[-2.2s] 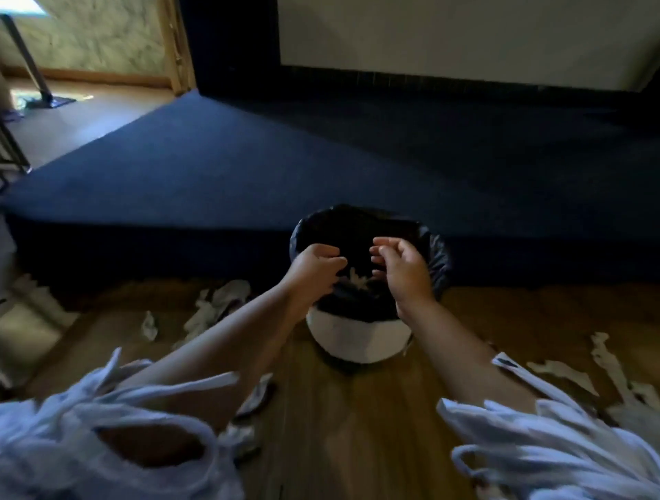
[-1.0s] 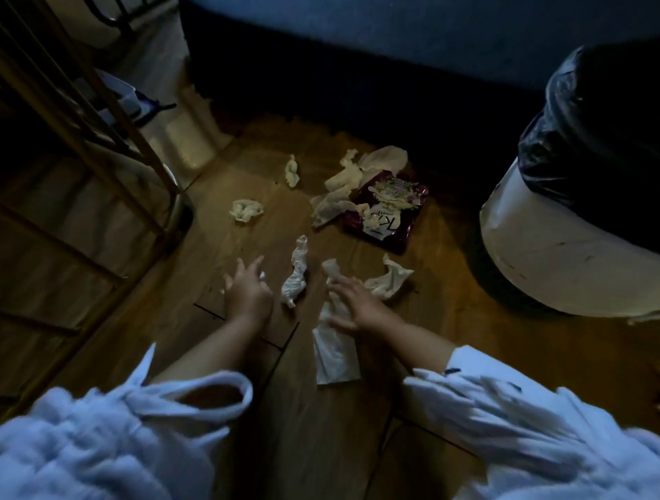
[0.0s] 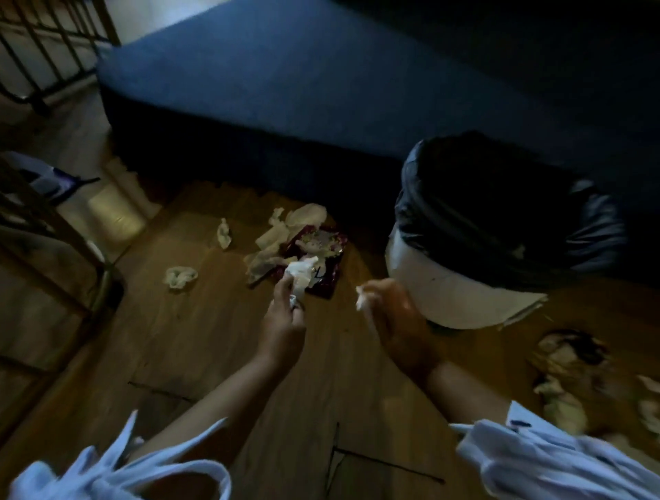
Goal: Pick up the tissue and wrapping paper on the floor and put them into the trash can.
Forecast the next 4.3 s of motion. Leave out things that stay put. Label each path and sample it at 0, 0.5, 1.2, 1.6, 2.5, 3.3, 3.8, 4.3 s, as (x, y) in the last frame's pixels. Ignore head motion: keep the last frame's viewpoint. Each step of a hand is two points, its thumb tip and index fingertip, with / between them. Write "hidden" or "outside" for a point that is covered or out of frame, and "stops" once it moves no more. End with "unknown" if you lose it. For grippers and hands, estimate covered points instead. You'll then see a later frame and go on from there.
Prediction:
purple mint candy bag: (318, 258) (318, 258) (318, 258) (318, 258) (310, 270) (301, 303) (301, 303) (309, 302)
twisted white tissue: (302, 274) (517, 181) hidden hidden hidden hidden hidden hidden
flat white tissue strip: (363, 299) (541, 205) (512, 261) hidden hidden hidden hidden hidden
round tissue wad: (180, 277) (180, 277) (180, 277) (180, 277) (219, 264) (221, 253) (245, 247) (266, 256)
small twisted tissue: (224, 233) (224, 233) (224, 233) (224, 233) (224, 233) (224, 233) (237, 237) hidden
large crumpled tissue: (294, 222) (294, 222) (294, 222) (294, 222) (294, 222) (284, 241) (288, 236) (327, 287)
crumpled white tissue: (262, 264) (262, 264) (262, 264) (262, 264) (262, 264) (237, 265) hidden hidden
left hand: (300, 301)/(297, 270) (485, 179)/(477, 191) (497, 201)/(486, 172) (424, 150)/(423, 138) (240, 262)/(223, 264) (232, 263)/(212, 249) (245, 252)/(232, 238) (273, 262)/(263, 260)
right hand: (368, 297)/(360, 290) (545, 204)/(536, 202) (531, 197)/(530, 197) (486, 146)/(472, 148) (304, 288)/(304, 281) (279, 246)/(289, 221) (288, 237)/(286, 236) (322, 280)/(341, 265)

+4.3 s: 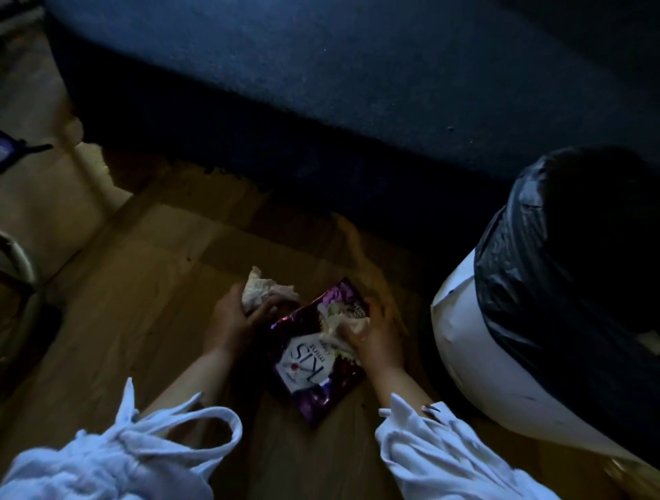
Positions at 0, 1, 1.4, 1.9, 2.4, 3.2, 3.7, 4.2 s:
purple mint candy bag: (318, 353) (624, 213) outside (633, 296) stops
round tissue wad: (264, 291) hidden outside hidden hidden hidden hidden hidden
large crumpled tissue: (342, 328) outside outside hidden hidden hidden hidden hidden
left hand: (273, 298)/(260, 292) outside outside outside outside unknown
right hand: (339, 324)/(365, 301) outside outside outside outside unknown

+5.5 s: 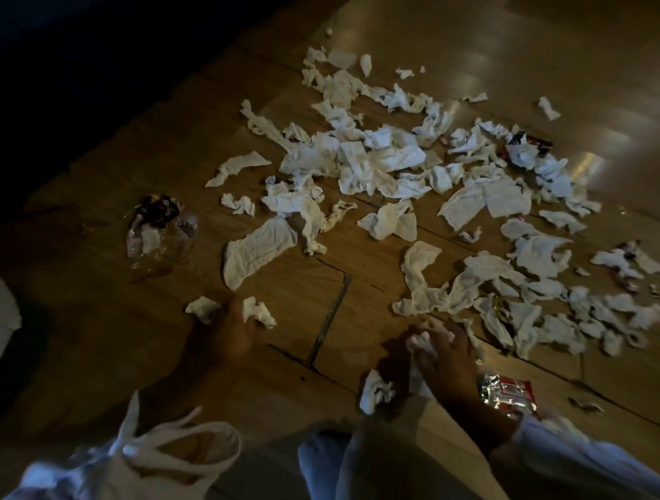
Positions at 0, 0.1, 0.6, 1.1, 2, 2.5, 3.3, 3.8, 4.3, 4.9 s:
small white tissue wad: (256, 311) (258, 312) (232, 305) (165, 316) hidden hidden hidden hidden hidden hidden
bunch of white tissues: (423, 350) (413, 354) (354, 378) (300, 294) outside outside outside outside outside hidden
clear plastic wrapper: (160, 229) (160, 229) (160, 229) (160, 229) (160, 229) (160, 229) (180, 256) (191, 288) (164, 291) outside
wide white tissue: (259, 249) (259, 249) (259, 249) (259, 249) (259, 249) (259, 249) (259, 249) (234, 290) (206, 255) outside
left hand: (253, 315)/(241, 302) (260, 310)/(247, 299) (234, 321)/(225, 307) (173, 309)/(158, 293) outside (51, 228)/(25, 194) (193, 274)/(151, 246) (201, 310)/(183, 272) (141, 273)/(138, 279) unknown
right hand: (414, 352)/(425, 324) (390, 367)/(411, 325) (348, 390)/(333, 360) (276, 303)/(280, 273) outside (194, 192)/(186, 195) (226, 219)/(241, 198) (246, 295)/(230, 249) (209, 259)/(202, 255) outside

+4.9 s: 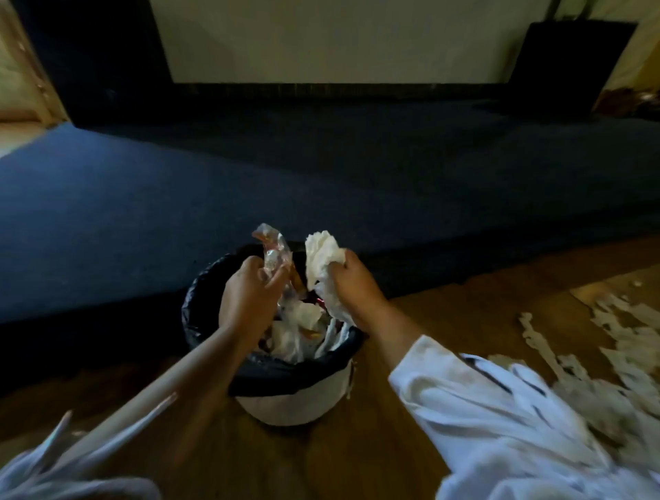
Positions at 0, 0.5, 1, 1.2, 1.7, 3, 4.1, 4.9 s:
clear plastic wrapper: (275, 253) (294, 297) hidden hidden hidden hidden hidden hidden
wide white tissue: (324, 263) (321, 331) hidden hidden hidden hidden hidden hidden
red and silver foil wrapper: hidden hidden outside outside outside outside outside (448, 367)
tissue bunch with gold wrapper: hidden hidden hidden hidden outside outside outside (541, 364)
long crumpled tissue: outside outside outside outside outside outside outside (480, 389)
left hand: (285, 260)/(275, 275) (299, 294)/(287, 290) outside outside outside outside outside (473, 414)/(447, 394)
right hand: (327, 265)/(325, 254) (369, 277)/(357, 277) outside unknown

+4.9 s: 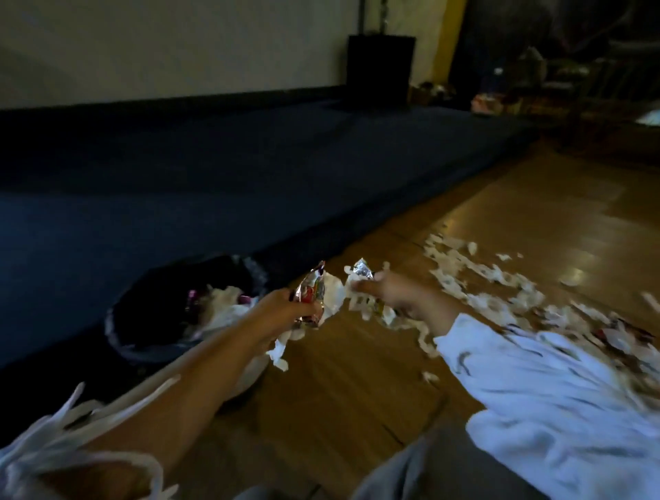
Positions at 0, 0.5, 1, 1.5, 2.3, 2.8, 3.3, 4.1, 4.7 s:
red and silver foil wrapper: (310, 294) (168, 270) hidden hidden hidden hidden hidden hidden hidden
tissue bunch with gold wrapper: (360, 278) (222, 278) (217, 299) stops
long crumpled tissue: (328, 299) (173, 316) hidden hidden hidden hidden hidden hidden hidden
small tissue scrap: (430, 377) (430, 377) (430, 377) (430, 377) (430, 377) (430, 377) (441, 369) (485, 380) (482, 354)
folded white tissue: (485, 364) (485, 364) (485, 364) (485, 364) (485, 364) (485, 364) (491, 378) (560, 421) (557, 395)
left hand: (321, 308)/(313, 308) (189, 287)/(183, 289) (188, 292)/(182, 304) (319, 290)/(310, 285) (456, 279)/(443, 279) (439, 346)/(428, 338) (445, 367)/(445, 369) (493, 385)/(492, 379) (488, 355)/(483, 346)
right hand: (348, 279)/(368, 295) (208, 281)/(219, 292) (221, 279)/(221, 290) (342, 280)/(343, 286) (484, 294)/(479, 302) (468, 327)/(470, 336) (490, 372)/(491, 379) (555, 417)/(565, 422) (556, 390)/(559, 398)

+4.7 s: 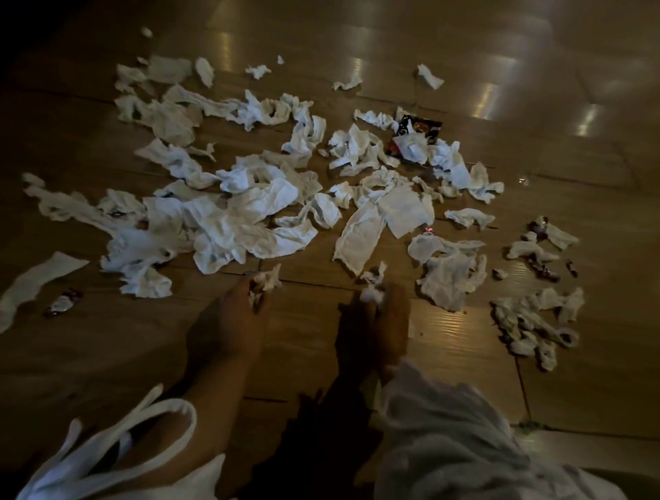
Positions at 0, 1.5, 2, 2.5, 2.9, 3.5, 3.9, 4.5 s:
folded white tissue: (371, 291) (422, 297) (315, 281) outside hidden hidden hidden hidden
large white tissue: (222, 235) (311, 322) (251, 310) outside hidden hidden hidden hidden
left hand: (267, 288)/(256, 271) (304, 324)/(283, 318) (236, 317)/(224, 302) unknown
right hand: (369, 291)/(374, 288) (428, 243)/(427, 239) (317, 249)/(319, 267) outside unknown

